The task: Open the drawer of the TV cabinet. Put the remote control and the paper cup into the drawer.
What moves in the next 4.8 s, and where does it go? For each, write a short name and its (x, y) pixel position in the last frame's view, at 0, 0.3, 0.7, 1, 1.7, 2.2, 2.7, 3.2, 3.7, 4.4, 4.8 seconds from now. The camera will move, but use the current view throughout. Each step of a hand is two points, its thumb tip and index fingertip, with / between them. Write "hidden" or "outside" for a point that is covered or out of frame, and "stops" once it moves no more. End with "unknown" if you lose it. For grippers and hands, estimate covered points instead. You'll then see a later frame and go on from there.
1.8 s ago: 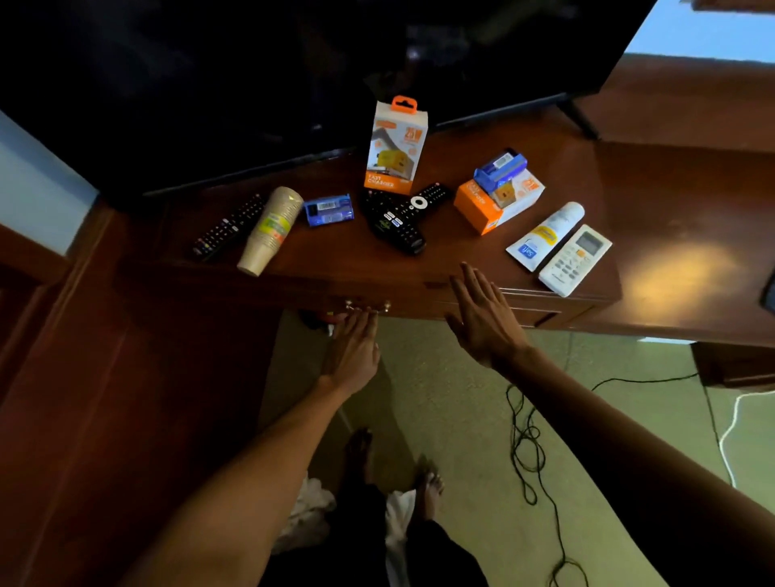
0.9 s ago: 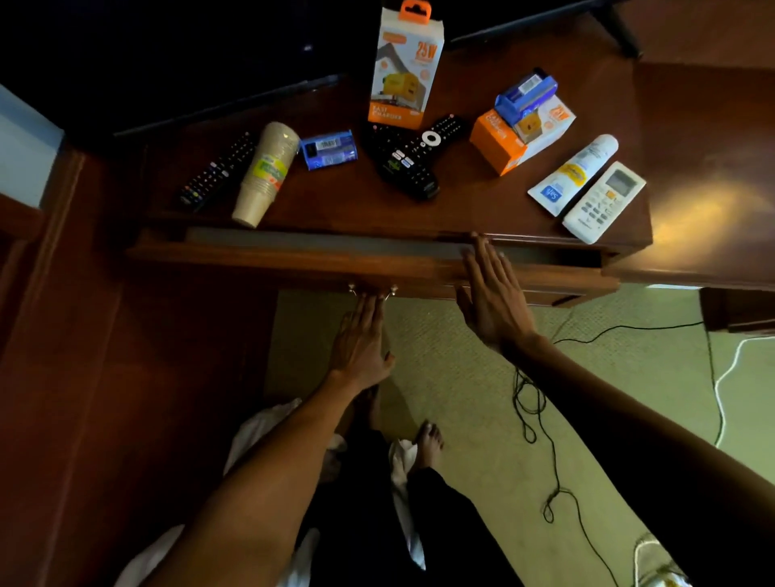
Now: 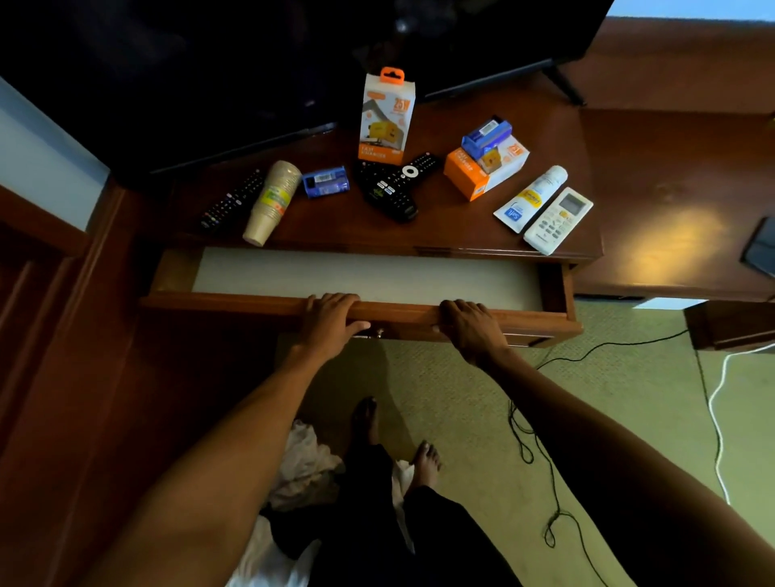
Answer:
wooden drawer: (367, 290) (366, 307) (364, 320) (357, 326) stops
slim black remote: (232, 201) (232, 201) (232, 201) (232, 201) (237, 191) (205, 208) (184, 258) (218, 318) (214, 331) (190, 326) (188, 324)
stack of paper cups: (271, 203) (271, 203) (271, 203) (271, 203) (271, 203) (267, 201) (241, 231) (263, 301) (249, 298) (238, 300) (203, 306)
left hand: (369, 319)/(358, 297) (368, 364)/(356, 339) (366, 395)/(355, 373) (342, 357)/(337, 344) (233, 198)/(221, 169) (212, 215)/(195, 155) (194, 268)/(169, 203) (220, 326)/(210, 273) (208, 326)/(205, 288) (188, 306)/(187, 285) (142, 320)/(129, 299)
right hand: (435, 327)/(444, 316) (442, 369)/(446, 352) (443, 402)/(449, 386) (422, 383)/(431, 357) (265, 188)/(294, 175) (234, 196)/(286, 150) (222, 252)/(236, 178) (249, 317)/(258, 260) (238, 317)/(258, 266) (228, 321)/(245, 283) (191, 331)/(208, 296)

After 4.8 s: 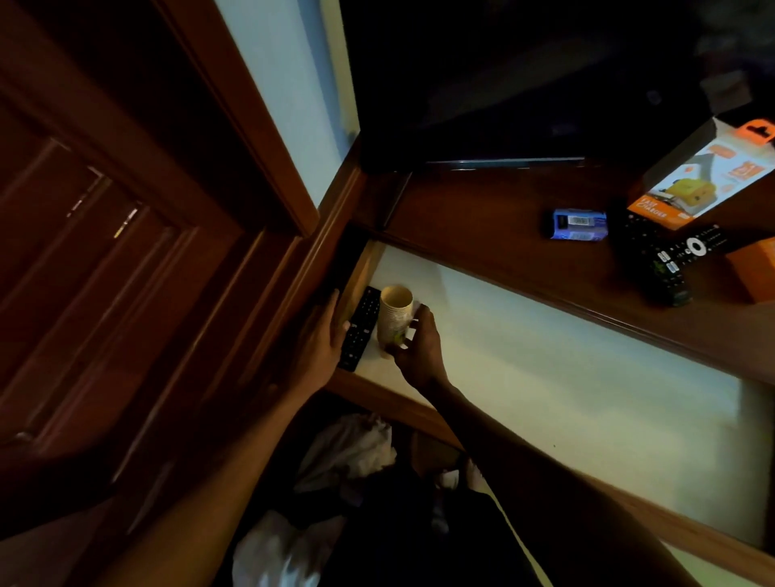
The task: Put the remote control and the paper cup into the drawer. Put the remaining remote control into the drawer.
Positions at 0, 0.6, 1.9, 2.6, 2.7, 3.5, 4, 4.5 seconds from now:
stack of paper cups: (394, 318) (385, 335) hidden (387, 341) stops
rounded black remote: (654, 261) (654, 261) (654, 261) (664, 258) (668, 262) (631, 302) (471, 338) (447, 344)
black remote with white ring: (688, 252) (688, 252) (688, 252) (732, 272) (757, 284) (729, 327) (536, 368) (492, 373)
left hand: (346, 323)/(334, 293) (333, 335)/(326, 317) (662, 232)/(662, 219) (688, 228)/(658, 220) (706, 245)/(660, 227) (676, 334)/(628, 279) (468, 377)/(461, 317) (446, 371)/(434, 324)
right hand: (381, 346)/(405, 311) (374, 352)/(403, 332) (712, 275)/(711, 294) (741, 249)/(772, 249) (764, 266)/outside (723, 316)/(759, 280) (521, 367)/(542, 324) (478, 371)/(501, 348)

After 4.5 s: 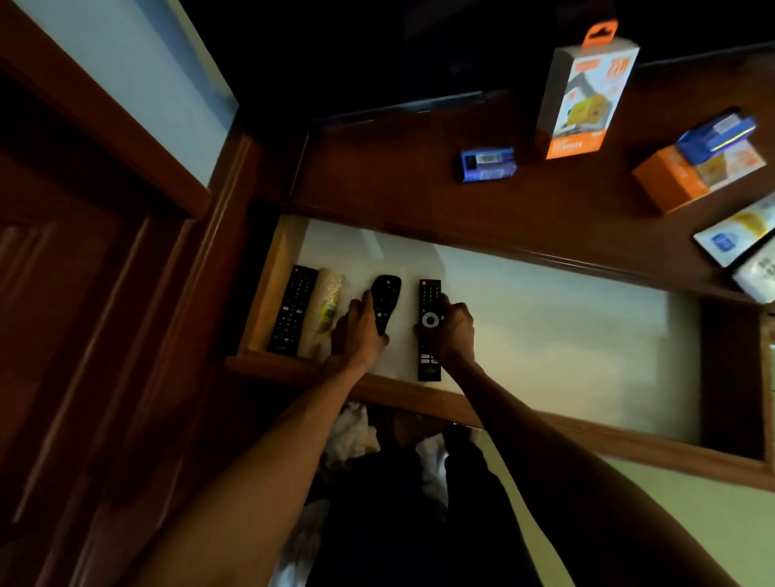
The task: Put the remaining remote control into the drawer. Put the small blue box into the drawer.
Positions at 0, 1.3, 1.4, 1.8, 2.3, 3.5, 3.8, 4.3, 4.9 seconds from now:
rounded black remote: (381, 309) (342, 322) (342, 321) (363, 323) stops
black remote with white ring: (430, 329) (369, 320) (378, 324) stops
small blue box: (487, 165) (487, 165) (487, 165) (487, 165) (487, 165) (437, 216) (410, 298) (405, 324) (398, 348)
small blue box: (716, 136) (716, 136) (716, 136) (716, 136) (720, 127) (509, 242) (461, 311) (437, 342) (429, 361)
left hand: (385, 336)/(367, 292) (345, 309)/(357, 277) (357, 301)/(364, 265) (496, 215)/(500, 202) (629, 129)/(627, 112) (445, 239)/(438, 187) (409, 317)/(412, 276) (402, 328)/(430, 306) (390, 335)/(396, 325)
right hand: (416, 330)/(436, 303) (374, 347)/(390, 306) (381, 339)/(394, 305) (564, 247)/(567, 246) (714, 129)/outside (505, 277)/(518, 206) (456, 343)/(463, 280) (434, 374)/(440, 318) (443, 373)/(442, 337)

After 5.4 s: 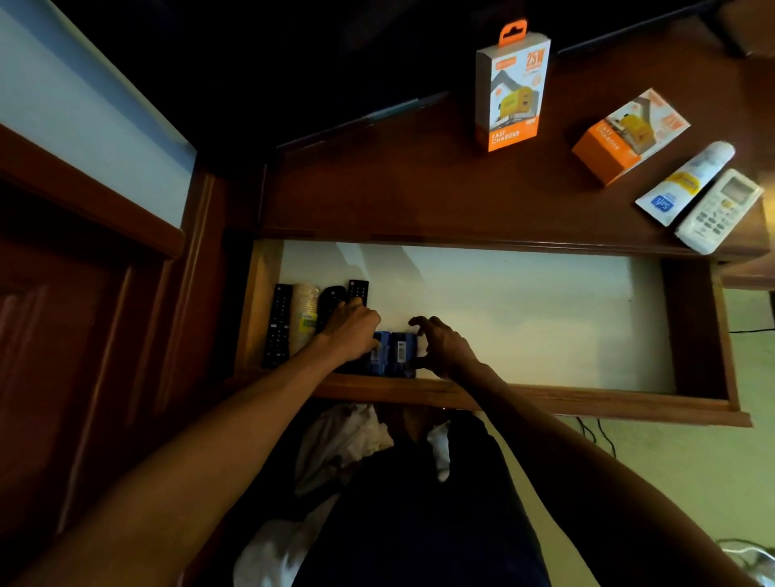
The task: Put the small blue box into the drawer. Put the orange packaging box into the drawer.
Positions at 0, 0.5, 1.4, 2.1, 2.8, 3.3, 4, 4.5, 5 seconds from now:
orange and white charger box: (511, 91) (511, 91) (521, 109) (456, 228) (447, 307) (457, 328) (445, 342) stops
orange and white charger box: (631, 136) (631, 136) (636, 129) (539, 243) (511, 319) (508, 327) (489, 346) (493, 352) (493, 352)
left hand: (378, 341)/(370, 327) (468, 163)/(455, 149) (520, 135)/(487, 118) (447, 249)/(417, 208) (440, 311)/(422, 289) (443, 335)/(437, 276) (439, 344)/(438, 301) (481, 300)/(476, 281) (703, 171)/(676, 165)
right hand: (408, 365)/(411, 324) (547, 200)/(560, 188) (616, 139)/(680, 114) (541, 268)/(569, 214) (509, 332)/(541, 284) (507, 339)/(536, 294) (498, 361)/(517, 316) (525, 325)/(540, 313) outside

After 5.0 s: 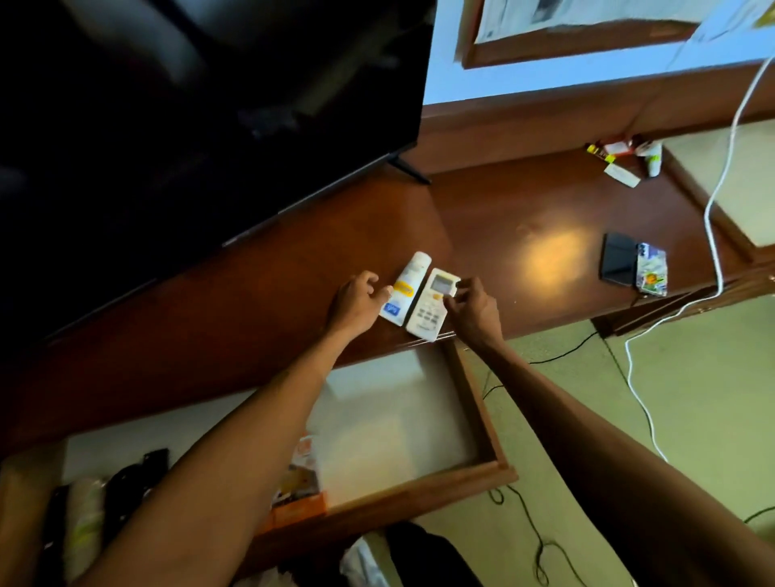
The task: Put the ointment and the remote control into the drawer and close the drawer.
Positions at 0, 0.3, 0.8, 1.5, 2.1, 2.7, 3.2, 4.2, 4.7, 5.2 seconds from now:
wooden drawer: (260, 466) (260, 466) (260, 466) (260, 466) (260, 466) (260, 466) (260, 466) (253, 479) (245, 438) (252, 405)
white ointment tube: (404, 288) (408, 287) (362, 312) (326, 449) (340, 447) (331, 462) (330, 465) (330, 465) (330, 465) hidden
white air conditioner remote: (432, 304) (432, 305) (415, 306) (384, 432) (378, 446) (371, 451) (359, 456) (338, 477) (338, 477) hidden
left hand: (389, 288)/(378, 283) (416, 275)/(398, 270) (366, 302)/(360, 284) (330, 438)/(328, 393) (340, 434)/(333, 408) (328, 445)/(318, 411) (290, 462)/(290, 435) outside/(202, 536) (184, 510)/(174, 415) (187, 435)/(163, 363)
right hand: (446, 299)/(457, 292) (439, 295)/(459, 293) (412, 308)/(427, 268) (379, 436)/(387, 392) (373, 443)/(385, 413) (370, 449)/(383, 424) (368, 456)/(377, 441) (339, 557)/(335, 500) (322, 466)/(304, 390) (314, 405)/(303, 326)

